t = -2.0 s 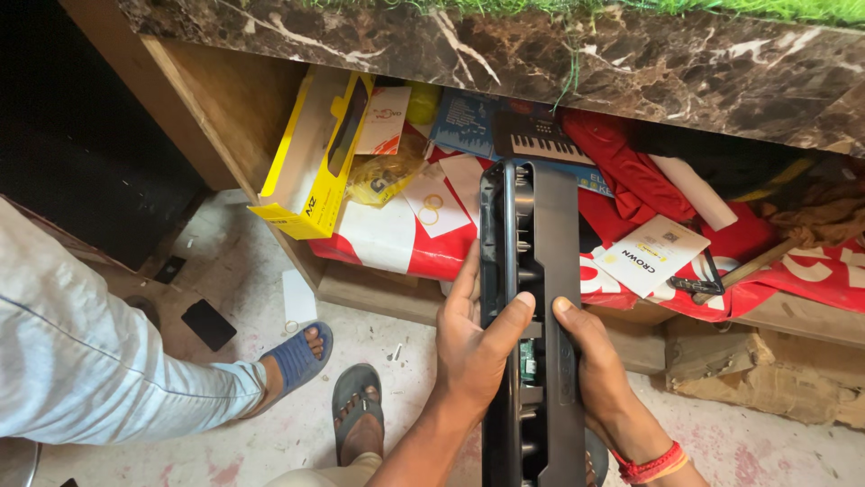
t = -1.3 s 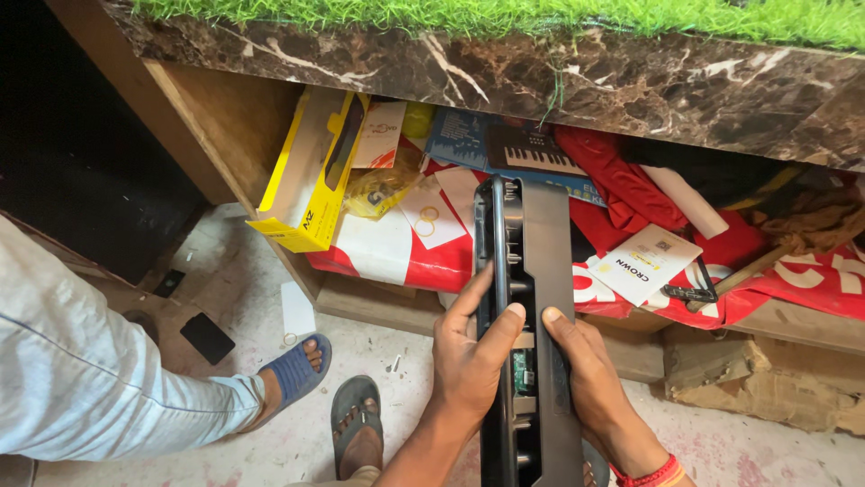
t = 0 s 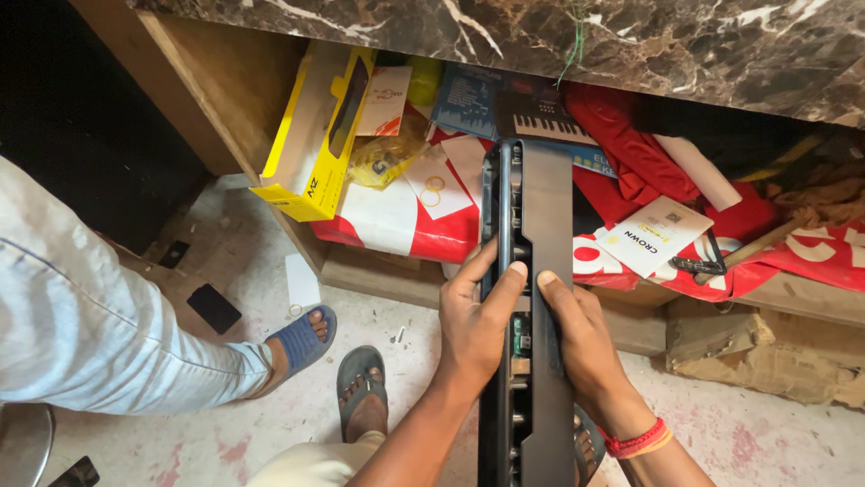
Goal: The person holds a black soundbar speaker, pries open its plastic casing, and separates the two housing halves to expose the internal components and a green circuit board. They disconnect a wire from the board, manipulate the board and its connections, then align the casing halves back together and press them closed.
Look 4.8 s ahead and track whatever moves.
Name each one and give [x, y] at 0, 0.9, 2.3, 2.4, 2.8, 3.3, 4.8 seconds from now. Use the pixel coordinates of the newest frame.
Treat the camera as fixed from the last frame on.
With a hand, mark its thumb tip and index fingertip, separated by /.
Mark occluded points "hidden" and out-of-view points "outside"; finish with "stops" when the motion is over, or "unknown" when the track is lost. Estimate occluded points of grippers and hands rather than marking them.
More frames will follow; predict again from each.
black soundbar speaker: [528, 325] [523, 333] [587, 346] [578, 350] [555, 364] [540, 359] [562, 355]
left hand: [520, 266]/[521, 234] [514, 281]/[515, 249] [536, 335]/[593, 369] [530, 338]/[588, 370] [508, 340]/[574, 375] [565, 421]/[536, 331] [522, 349]/[521, 309]
right hand: [549, 277]/[524, 302] [545, 290]/[519, 311] [636, 299]/[589, 315] [625, 294]/[584, 323] [614, 309]/[577, 304] [598, 337]/[542, 332] [632, 313]/[563, 310]

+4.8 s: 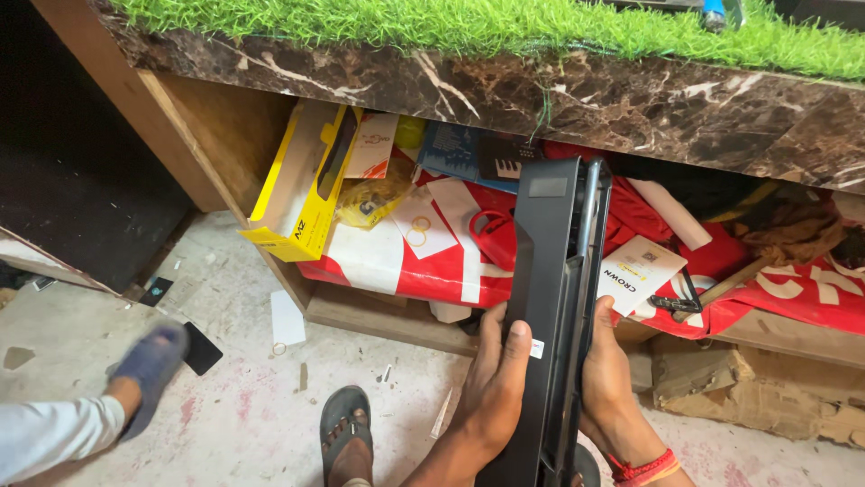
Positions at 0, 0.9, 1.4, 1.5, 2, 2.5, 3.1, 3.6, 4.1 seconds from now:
black soundbar speaker: [550, 338] [565, 331] [542, 340] [540, 340] [530, 344] [523, 341] [520, 344] [525, 337] [528, 334]
left hand: [515, 324]/[514, 297] [530, 316]/[535, 289] [532, 308]/[549, 303] [539, 312]/[548, 309] [548, 321]/[527, 300] [552, 328]/[529, 299] [554, 334]/[523, 303] [539, 308]/[514, 297] [534, 301]/[518, 294]
right hand: [611, 301]/[551, 304] [606, 295]/[564, 290] [592, 301]/[550, 309] [572, 310]/[552, 312] [524, 374]/[540, 313] [538, 362]/[544, 303] [540, 361]/[535, 314] [556, 332]/[528, 315] [586, 323]/[537, 310]

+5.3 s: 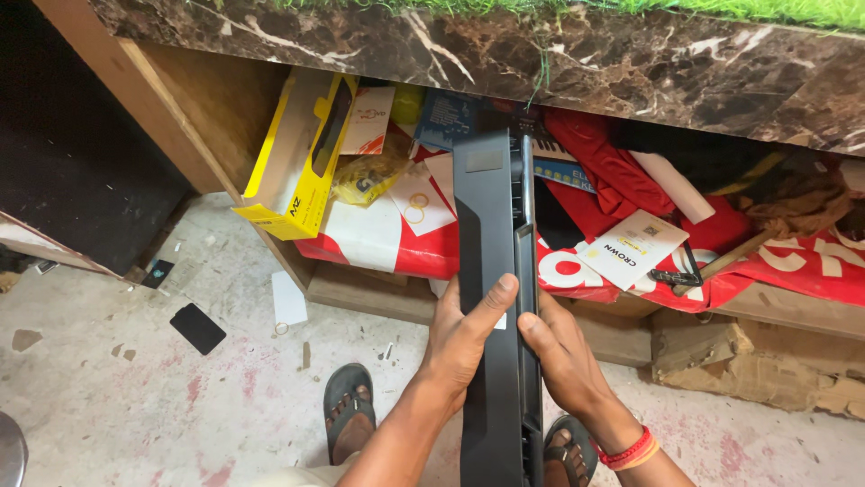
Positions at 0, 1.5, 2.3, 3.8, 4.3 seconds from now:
black soundbar speaker: [500, 315] [504, 331] [500, 340] [482, 335] [481, 335]
left hand: [510, 279]/[507, 266] [489, 287]/[506, 291] [526, 351]/[517, 292] [519, 320]/[490, 262] [517, 318]/[485, 259]
right hand: [526, 316]/[512, 279] [521, 321]/[522, 290] [498, 376]/[526, 306] [507, 331]/[511, 291] [510, 328]/[509, 279]

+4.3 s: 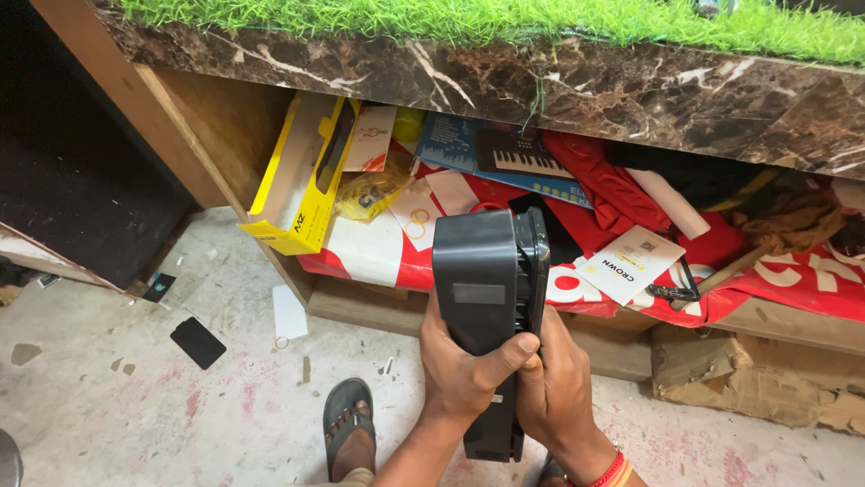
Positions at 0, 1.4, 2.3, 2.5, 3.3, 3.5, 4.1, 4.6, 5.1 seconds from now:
black soundbar speaker: [492, 352] [485, 373] [486, 375] [500, 368] [520, 392] [525, 388] [492, 336] [471, 318] [464, 311]
left hand: [530, 335]/[495, 275] [489, 281]/[482, 275] [481, 277]/[481, 280] [491, 289]/[472, 283] [475, 299]/[516, 327] [479, 308]/[523, 329] [471, 280]/[488, 288] [475, 290]/[478, 272] [486, 299]/[482, 272]
right hand: [522, 345]/[518, 295] [507, 336]/[498, 306] [509, 329]/[495, 317] [515, 315]/[502, 320] [528, 323]/[509, 323] [530, 322]/[515, 303] [528, 362]/[511, 322] [489, 420]/[490, 333] [491, 413]/[502, 323]

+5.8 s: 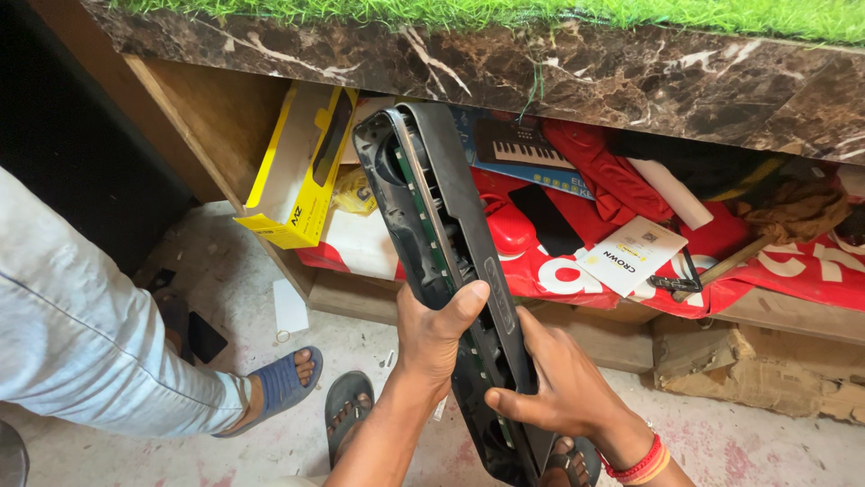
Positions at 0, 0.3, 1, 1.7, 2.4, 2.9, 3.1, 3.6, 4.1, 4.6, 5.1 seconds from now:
black soundbar speaker: [457, 300] [457, 301] [469, 306] [471, 306] [480, 318] [482, 318] [481, 318] [480, 317] [476, 323] [462, 320] [453, 312]
left hand: [481, 287]/[475, 260] [479, 287]/[473, 261] [488, 288]/[487, 270] [500, 294]/[492, 272] [502, 293]/[493, 273] [507, 294]/[490, 263] [508, 296]/[487, 263] [511, 294]/[489, 264] [509, 286]/[484, 264] [450, 260]/[448, 248] [435, 262]/[449, 247]
right hand: [487, 398]/[499, 315] [487, 398]/[498, 314] [473, 389]/[493, 311] [477, 385]/[498, 311] [481, 376]/[490, 325] [485, 371]/[496, 328] [484, 370]/[499, 330] [487, 370]/[497, 325] [487, 362]/[491, 325] [476, 403]/[505, 335] [476, 398]/[515, 356]

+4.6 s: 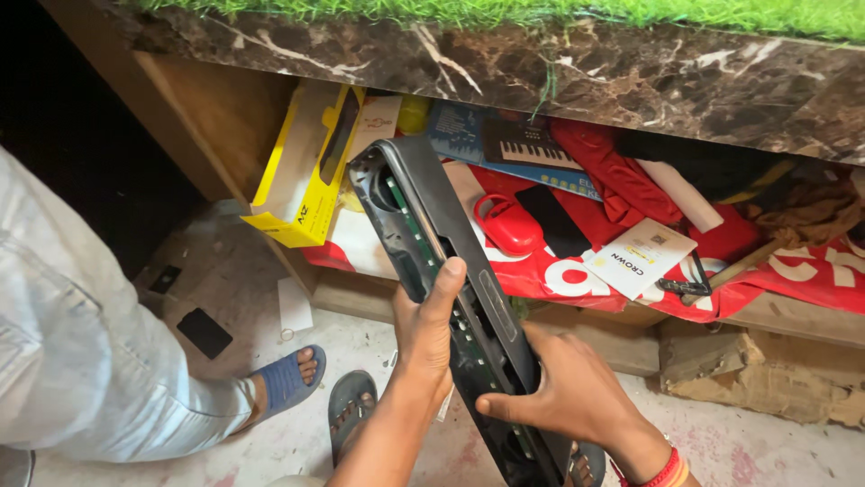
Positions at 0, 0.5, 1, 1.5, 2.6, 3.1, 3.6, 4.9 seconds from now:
black soundbar speaker: [468, 322] [458, 315] [458, 317] [459, 317] [483, 300] [483, 299] [486, 300] [500, 323]
left hand: [457, 262]/[454, 250] [441, 264]/[456, 249] [443, 266]/[458, 254] [443, 266]/[459, 256] [482, 271]/[485, 259] [480, 270]/[488, 258] [479, 267]/[486, 258] [509, 290]/[502, 269]
right hand: [481, 406]/[511, 338] [481, 402]/[521, 360] [482, 403]/[519, 361] [482, 402]/[523, 360] [482, 376]/[516, 347] [492, 369]/[503, 337] [497, 362]/[498, 317] [493, 357]/[505, 315]

